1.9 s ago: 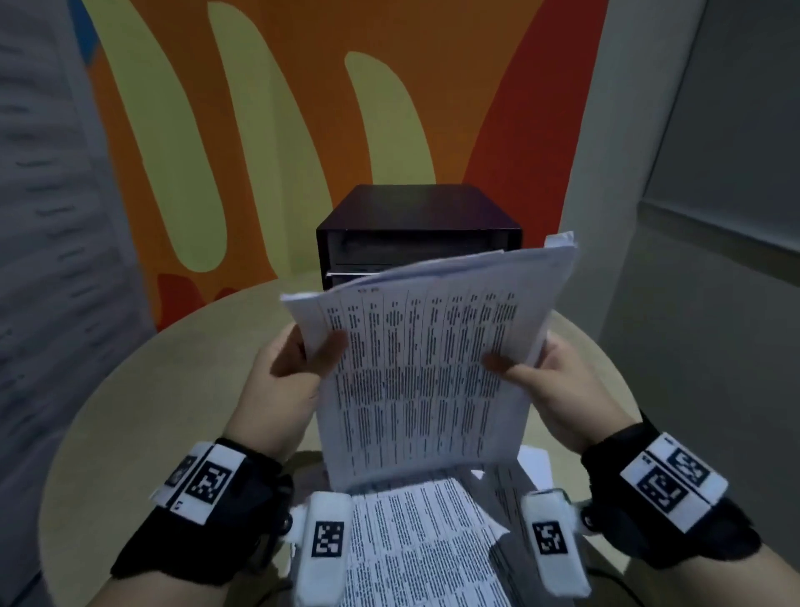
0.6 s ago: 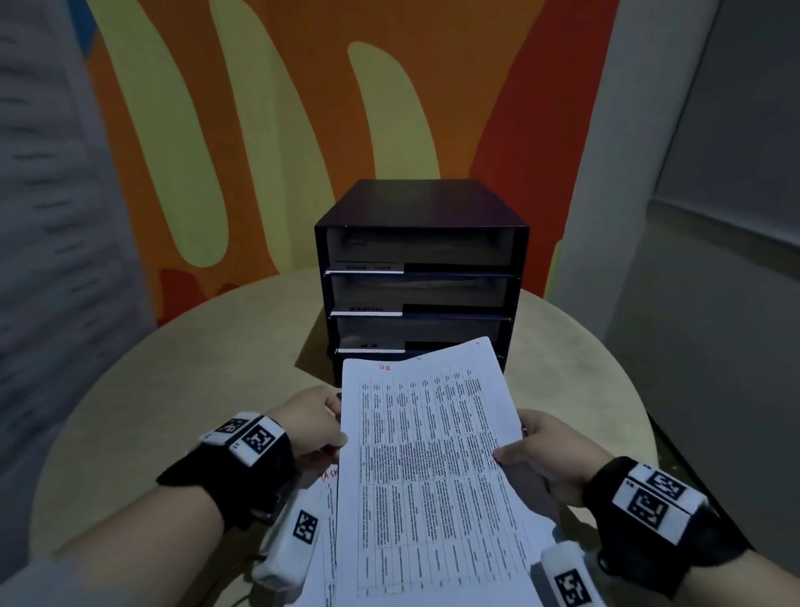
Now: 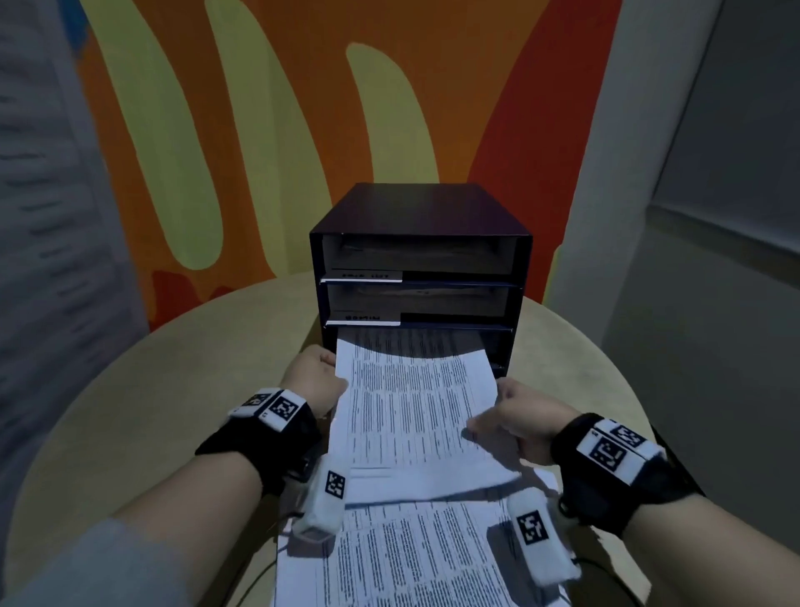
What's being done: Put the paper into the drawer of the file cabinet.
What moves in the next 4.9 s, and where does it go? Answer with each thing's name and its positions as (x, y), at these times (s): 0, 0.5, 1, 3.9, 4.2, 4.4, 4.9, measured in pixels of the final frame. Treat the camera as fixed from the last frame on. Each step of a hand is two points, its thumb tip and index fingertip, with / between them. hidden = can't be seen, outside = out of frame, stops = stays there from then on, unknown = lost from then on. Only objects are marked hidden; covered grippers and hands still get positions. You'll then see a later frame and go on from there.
printed papers marked HR in red: (415, 403) (414, 365) (420, 351) hidden hidden hidden hidden
printed papers marked TASKLIST in red: (412, 557) (412, 557) (412, 557) (412, 557) (412, 557) (412, 557) outside
left hand: (342, 379)/(337, 366) (374, 407)/(389, 353) (392, 360)/(409, 345) (412, 345)/(384, 369) (407, 347)/(388, 368) (410, 350)/(404, 357) (332, 545)/(315, 501)
right hand: (469, 427)/(466, 409) (466, 367)/(473, 358) (433, 360)/(438, 350) unknown

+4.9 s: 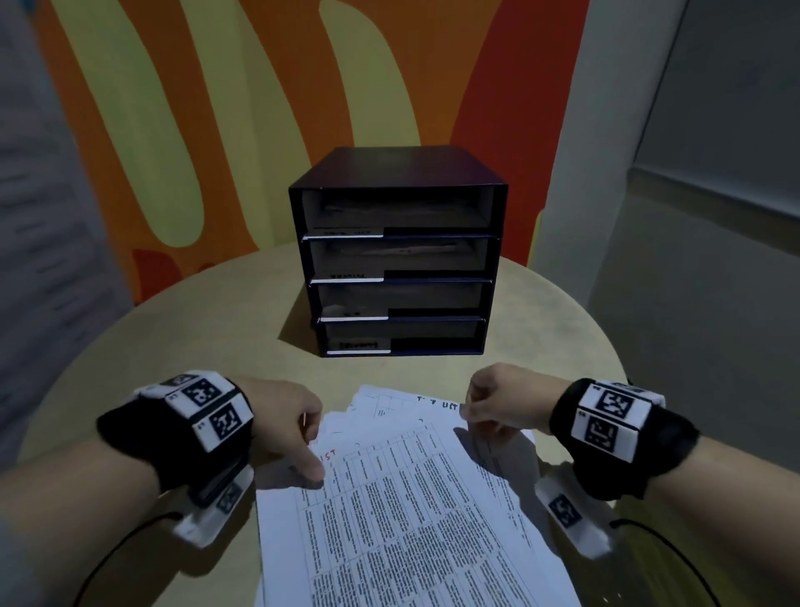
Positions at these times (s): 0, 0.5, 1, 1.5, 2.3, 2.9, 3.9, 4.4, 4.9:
printed papers marked TASKLIST in red: (412, 532) (399, 516) (433, 527) (428, 515) (423, 492) (422, 476) (408, 447) (418, 389) (417, 326)
left hand: (325, 478)/(308, 442) (325, 415)/(326, 406) (327, 467)/(309, 427) (310, 434)/(301, 415) (367, 387)/(362, 375) (373, 388)/(367, 375) (352, 330)/(347, 337) (345, 292)/(358, 282) (337, 265)/(343, 244)
right hand: (460, 414)/(472, 416) (451, 439)/(462, 394) (486, 441)/(508, 408) (476, 430)/(497, 398) (488, 397)/(493, 387) (477, 395)/(493, 378) (466, 355)/(473, 338) (489, 293)/(476, 271) (483, 306)/(478, 272)

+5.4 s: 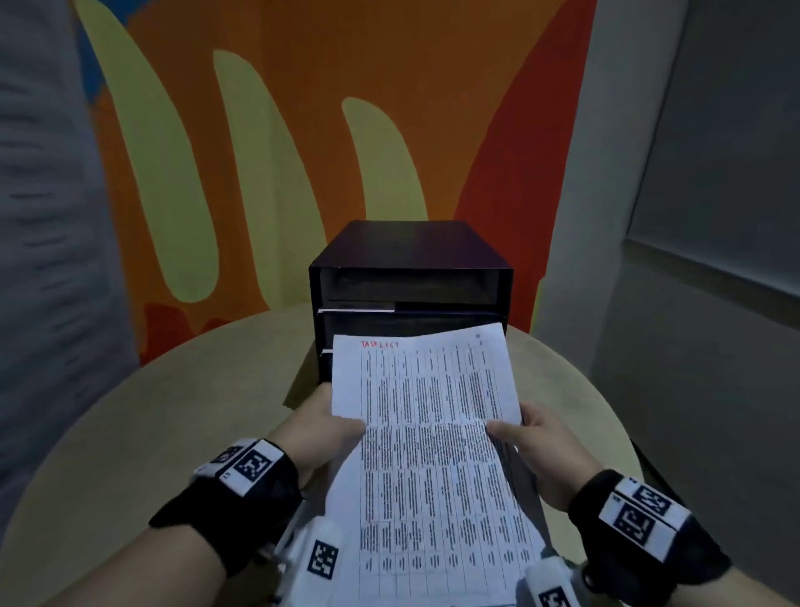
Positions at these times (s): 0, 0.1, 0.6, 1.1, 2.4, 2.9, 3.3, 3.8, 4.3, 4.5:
printed papers marked TASKLIST in red: (428, 451) (425, 453) (417, 350) (404, 328) hidden hidden hidden hidden hidden hidden
stapled printed papers marked HR in red: (420, 529) (420, 529) (420, 529) (420, 529) (420, 529) (420, 529) (420, 529) (420, 529) (420, 529) (416, 554)
left hand: (368, 426)/(368, 391) (360, 432)/(369, 395) (434, 428)/(400, 315) (405, 398)/(419, 332) (385, 301)/(379, 310) unknown
right hand: (490, 425)/(474, 410) (489, 430)/(472, 415) (469, 337)/(477, 336) (454, 328)/(477, 305) (443, 328)/(450, 325) (446, 300)/(447, 305) (443, 302)/(445, 310) (439, 300)/(451, 317) (460, 448)/(462, 449) (450, 519)/(462, 489)

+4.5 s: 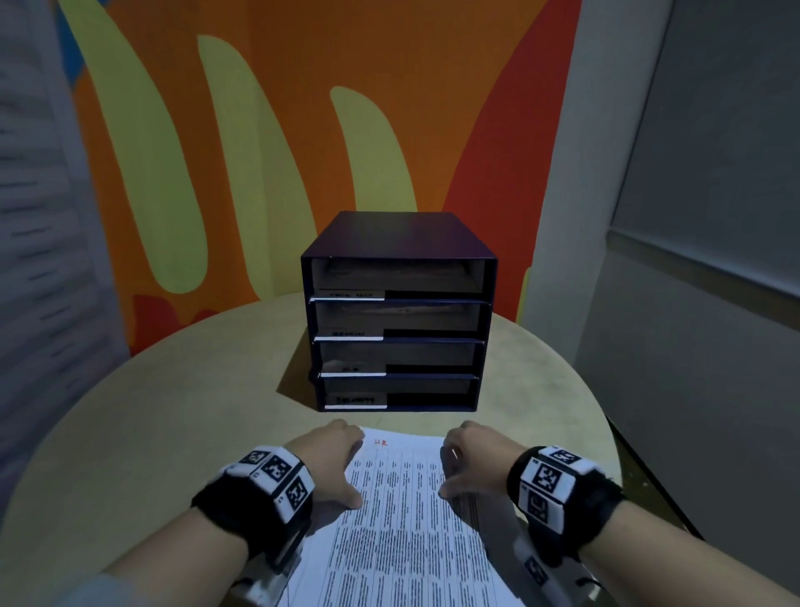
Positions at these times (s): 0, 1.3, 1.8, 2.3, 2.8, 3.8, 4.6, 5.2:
stapled printed papers marked HR in red: (406, 532) (403, 500) (406, 469) (410, 442) (405, 424) (413, 364) (409, 394) (404, 434)
left hand: (367, 502)/(363, 435) (347, 395)/(330, 395) (352, 413)/(354, 412) (340, 416)/(345, 409) (335, 416)/(342, 405) (334, 383)/(339, 352) (342, 379)/(342, 353) (343, 437)/(330, 409)
right hand: (438, 494)/(449, 466) (461, 411)/(473, 386) (460, 426)/(458, 419) (462, 418)/(467, 416) (456, 408)/(462, 404) (491, 384)/(484, 354) (478, 424)/(464, 403) (470, 452)/(453, 442)

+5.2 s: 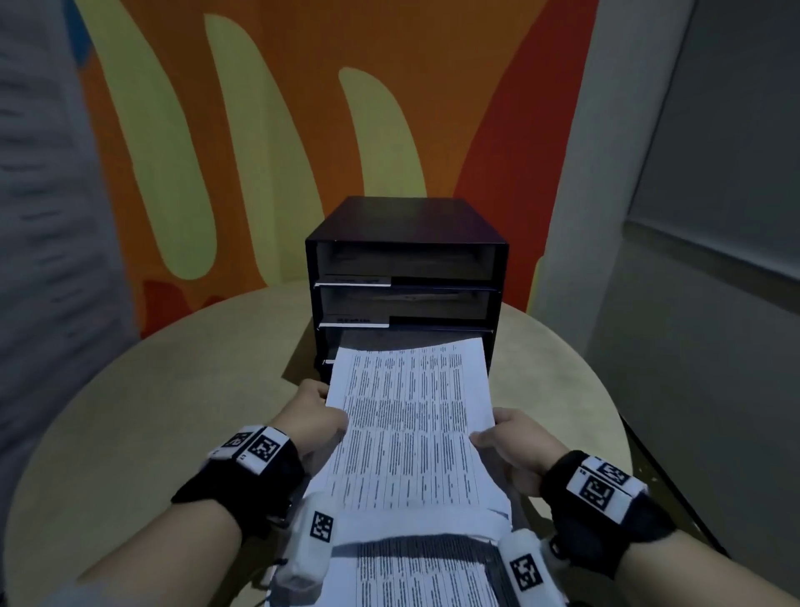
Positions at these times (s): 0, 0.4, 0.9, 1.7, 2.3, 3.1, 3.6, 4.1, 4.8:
stapled printed papers marked HR in red: (410, 423) (407, 390) (398, 399) (412, 369) (406, 357) (408, 364) hidden hidden hidden
left hand: (346, 424)/(334, 397) (339, 388)/(328, 353) (344, 404)/(338, 401) (423, 421)/(376, 346) (387, 365)/(391, 358) (398, 351)/(394, 348) (394, 351)/(379, 367) stops
right hand: (476, 443)/(458, 432) (461, 395)/(460, 384) (470, 413)/(453, 403) (467, 378)/(468, 357) (436, 375)/(426, 374) (435, 358)/(432, 363) (429, 351)/(432, 359) (433, 356)/(434, 369) (446, 371)/(429, 356)

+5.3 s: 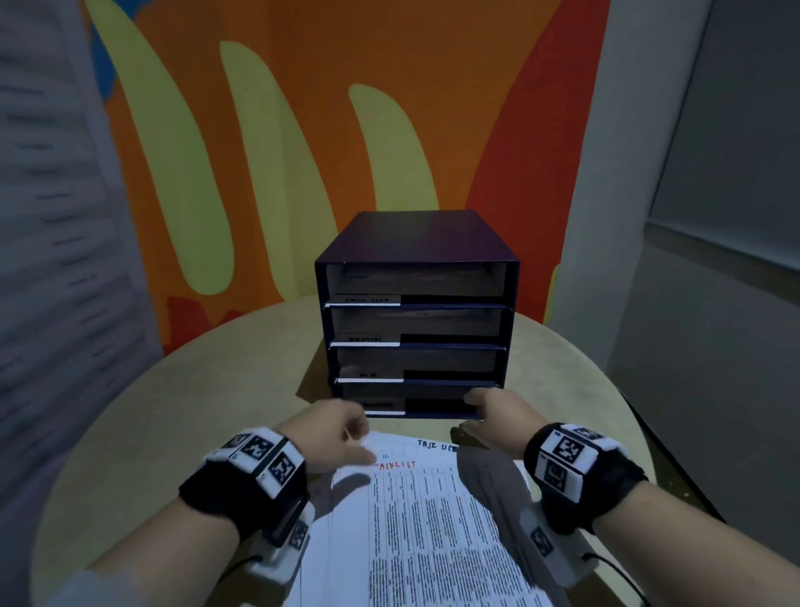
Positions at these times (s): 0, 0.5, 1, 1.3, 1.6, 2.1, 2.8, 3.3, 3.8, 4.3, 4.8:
second set of printed papers marked TASKLIST in red: (425, 551) (419, 540) (428, 527) (427, 517) (423, 497) (430, 430) (436, 390) (430, 402) (426, 358) (413, 344) (419, 308)
left hand: (378, 455)/(367, 438) (362, 506)/(366, 450) (356, 440)/(346, 458) (349, 413)/(341, 424) (330, 390)/(328, 397) (344, 364)/(362, 352) (351, 382)/(368, 380) (343, 389)/(332, 373) (429, 513)/(414, 364) (386, 431)/(409, 349) (395, 333)/(419, 309)
right hand: (466, 416)/(461, 395) (456, 511)/(453, 450) (473, 449)/(485, 427) (492, 422)/(494, 414) (476, 418)/(489, 382) (498, 351)/(483, 335) (487, 405)/(475, 381) (496, 398)/(478, 392) (478, 346)/(470, 348) (470, 336)/(461, 333) (424, 359)/(429, 312)

